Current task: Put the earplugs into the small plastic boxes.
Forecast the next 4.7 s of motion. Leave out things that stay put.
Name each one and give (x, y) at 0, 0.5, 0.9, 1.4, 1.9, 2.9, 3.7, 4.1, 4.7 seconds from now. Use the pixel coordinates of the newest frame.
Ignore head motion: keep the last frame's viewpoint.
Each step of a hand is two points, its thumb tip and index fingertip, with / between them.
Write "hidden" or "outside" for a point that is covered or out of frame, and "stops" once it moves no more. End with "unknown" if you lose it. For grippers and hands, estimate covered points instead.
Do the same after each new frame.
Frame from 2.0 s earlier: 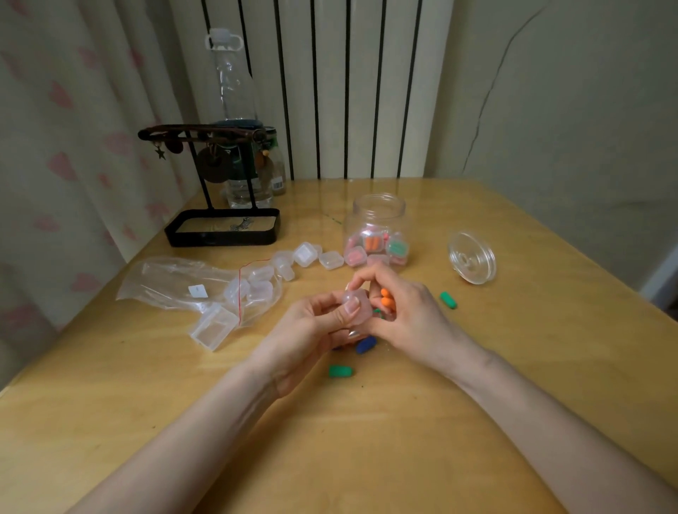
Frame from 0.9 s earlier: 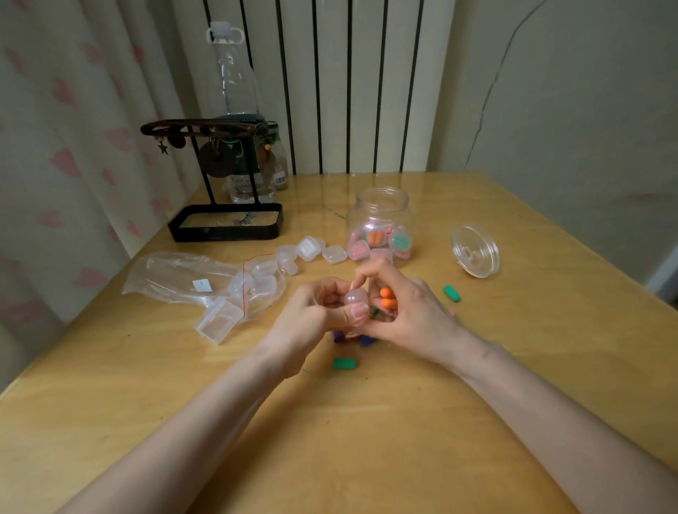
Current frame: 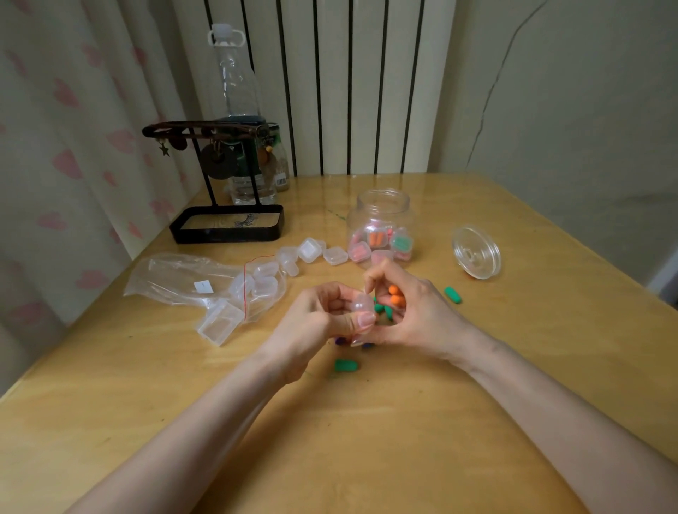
small clear plastic box: (363, 307) (347, 293) (342, 283) (357, 295) (347, 281) (349, 282) (398, 252) (358, 292) (339, 282)
orange foam earplug: (397, 301) (407, 297) (398, 291) (374, 294) (366, 292) (372, 296) hidden hidden (333, 283)
orange foam earplug: (394, 289) (402, 282) (406, 284) (396, 285) (392, 284) (367, 285) hidden hidden (348, 278)
left hand: (383, 325)/(371, 309) (359, 310)/(335, 279) (351, 291)/(340, 261) (367, 311)/(359, 273) (367, 300)/(346, 259) (368, 300)/(350, 259) (307, 269)/(302, 270) (359, 294)/(359, 268) (359, 317)/(345, 271)
right hand: (349, 336)/(370, 294) (373, 309)/(370, 282) (365, 301)/(366, 287) (372, 295)/(359, 282) (365, 292)/(362, 290) (367, 287)/(369, 282) (388, 264)/(389, 243) (354, 294)/(350, 278) (365, 287)/(356, 271)

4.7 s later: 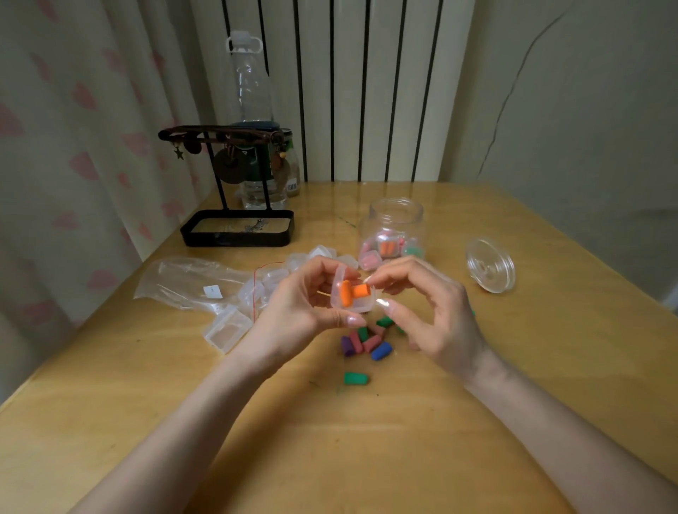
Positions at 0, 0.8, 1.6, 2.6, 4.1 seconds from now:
small clear plastic box: (352, 294) (353, 295) (361, 302) (364, 307) (370, 255)
small clear plastic box: (346, 263) (346, 263) (346, 263) (346, 263) (356, 297)
orange foam earplug: (345, 294) (354, 300) (362, 307) (367, 304) hidden
left hand: (371, 330)/(359, 282) (369, 326)/(350, 280) (372, 330)/(359, 287) (369, 320)/(361, 296) (363, 309)/(370, 298)
right hand: (378, 299)/(370, 283) (361, 302)/(369, 294) (370, 292)/(378, 286) (367, 323)/(350, 280) (357, 318)/(345, 275)

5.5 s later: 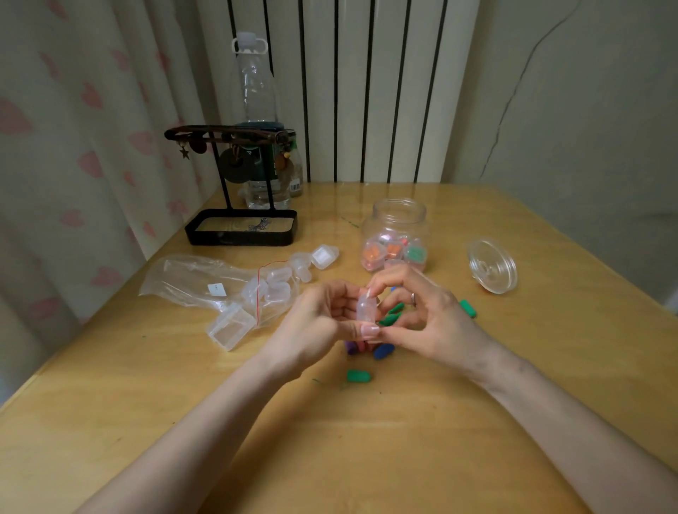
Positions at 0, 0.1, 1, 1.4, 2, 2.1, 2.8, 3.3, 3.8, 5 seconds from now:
small clear plastic box: (367, 309) (366, 309) (368, 291) (338, 270) (342, 275) (344, 276) (357, 306) (375, 311) (356, 308) (392, 242)
green foam earplug: hidden hidden (396, 308) (396, 302) (410, 316) (408, 315) (391, 305) (390, 282) (358, 305) hidden
green foam earplug: (404, 323) (404, 323) (404, 323) (404, 323) (399, 320) (397, 323) (374, 306) (386, 319) (358, 312) hidden
left hand: (375, 335)/(375, 307) (377, 331)/(375, 307) (350, 296)/(364, 273) (328, 266)/(332, 265) (333, 274)/(336, 269) (336, 274)/(339, 271) (366, 300)/(361, 294) (372, 304)/(368, 301) (375, 323)/(371, 305) (264, 293)/(256, 273)
right hand: (366, 334)/(369, 299) (360, 333)/(365, 297) (395, 298)/(387, 273) (401, 298)/(394, 295) (408, 321)/(397, 313) (405, 320)/(393, 314) (380, 309)/(382, 304) (386, 288)/(390, 271) (392, 314)/(364, 263) (402, 233)/(389, 227)

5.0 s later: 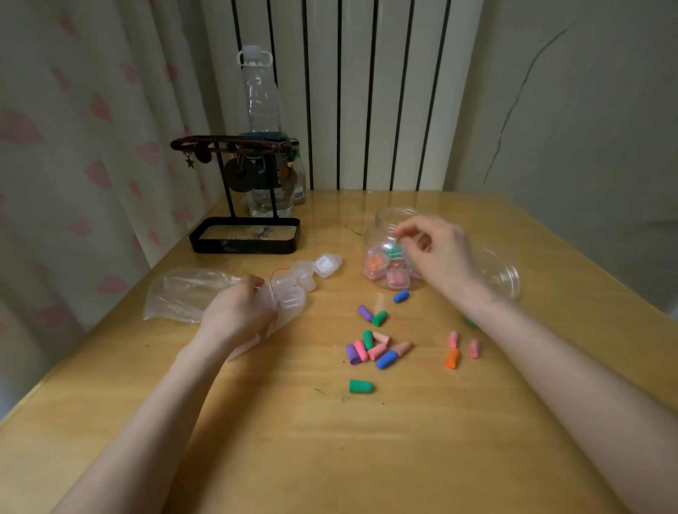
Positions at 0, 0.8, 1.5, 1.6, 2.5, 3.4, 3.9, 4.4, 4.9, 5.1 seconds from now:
small clear plastic box: hidden hidden (312, 269) (323, 280) (353, 310) (353, 295) (366, 307) (363, 306) (406, 257) (420, 193)
green foam earplug: (379, 318) (378, 315) (377, 313) (376, 326) (400, 316) (436, 286) (418, 291) (390, 317) (416, 258) hidden
green foam earplug: (368, 339) (368, 339) (368, 339) (368, 339) (372, 320) (402, 280) (374, 313) (371, 314) (408, 259) hidden
left hand: (267, 302)/(259, 281) (277, 305)/(259, 286) (320, 280)/(318, 247) (331, 294)/(337, 266) (360, 313)/(366, 310) (350, 301)/(341, 276) (362, 313)/(355, 284) (362, 308)/(358, 282) (306, 281)/(294, 271) (301, 300)/(297, 277)
right hand: (404, 242)/(391, 236) (381, 318)/(363, 297) (382, 315)/(364, 312) (374, 329)/(356, 328) (360, 332)/(357, 295) (386, 294)/(401, 274) (386, 295)/(377, 269) (367, 305)/(365, 280) (397, 268)/(397, 253) (424, 197)/(424, 181)

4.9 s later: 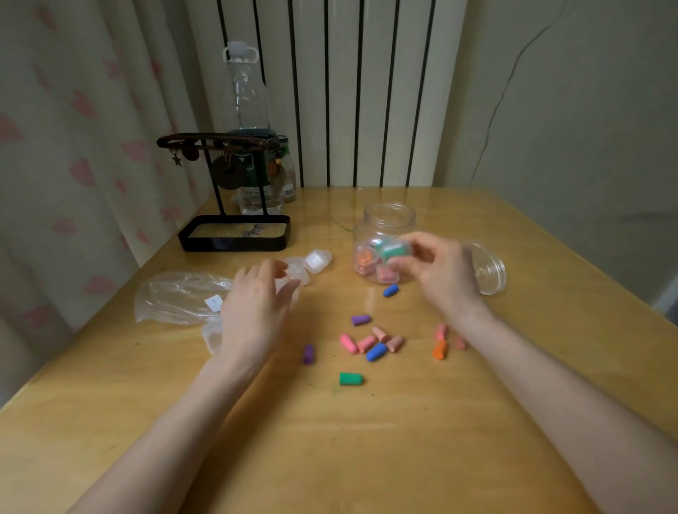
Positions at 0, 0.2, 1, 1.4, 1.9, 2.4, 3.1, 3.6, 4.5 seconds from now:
small clear plastic box: (393, 250) (406, 188) (389, 232) stops
small clear plastic box: hidden hidden (316, 274) (313, 273) (324, 288) (345, 302) (357, 295) (349, 304) (350, 319)
blue foam earplug: (391, 290) (391, 290) (394, 294) (380, 339) (391, 325) (383, 315) (411, 291) (381, 304) (357, 313)
blue foam earplug: (376, 352) (376, 352) (376, 352) (374, 355) (375, 334) (368, 315) (392, 289) (363, 309) (355, 322)
left hand: (295, 277)/(283, 267) (291, 296)/(287, 273) (326, 275)/(331, 258) (331, 293)/(322, 265) (335, 303)/(334, 276) (362, 311)/(357, 307) (349, 300)/(369, 308) (344, 291)/(370, 318) (346, 292)/(363, 338)
right hand: (385, 262)/(385, 247) (411, 192)/(411, 176) (393, 298)/(381, 292) (373, 356)/(363, 350) (374, 340)/(377, 333) (354, 325)/(338, 284) (373, 291)/(388, 283) (365, 303)/(355, 295) (354, 312)/(351, 300)

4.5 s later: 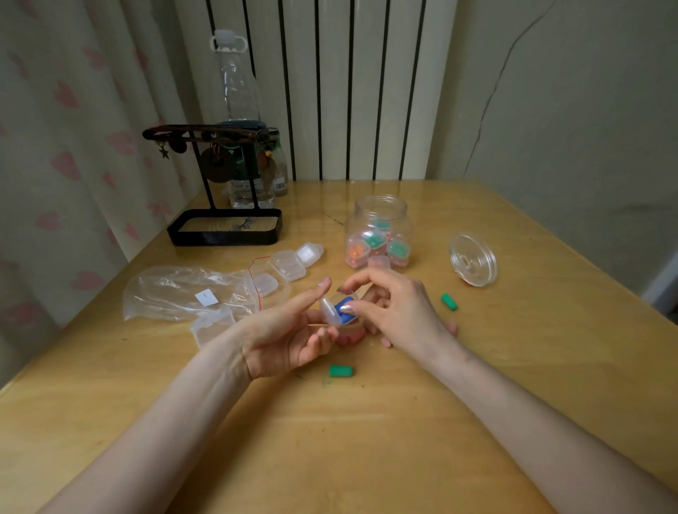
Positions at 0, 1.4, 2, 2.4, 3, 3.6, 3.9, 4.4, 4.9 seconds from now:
small clear plastic box: (340, 312) hidden (356, 239) stops
small clear plastic box: (309, 253) (306, 253) (320, 277) (342, 294) (344, 303) (309, 274) (303, 272) (314, 280) (339, 303)
pink foam earplug: (356, 335) (356, 335) (356, 335) hidden hidden (356, 336) (355, 310) (357, 288) (349, 303)
pink foam earplug: (339, 336) (339, 336) (339, 336) (339, 336) (339, 336) (339, 336) (339, 336) (352, 292) (347, 312)
left hand: (336, 284)/(353, 330) (280, 300)/(275, 289) (325, 285)/(319, 270) (354, 307)/(352, 298) (356, 314)/(354, 310) (310, 266)/(296, 259) (307, 269)/(290, 257) (322, 293)/(303, 265) (352, 330)/(336, 287)
right hand: (344, 305)/(341, 293) (315, 247)/(296, 238) (326, 294)/(310, 262) (340, 312)/(336, 279) (342, 324)/(337, 292) (351, 338)/(345, 323) (353, 311)/(352, 296) (342, 294)/(339, 284) (341, 308)/(347, 301)

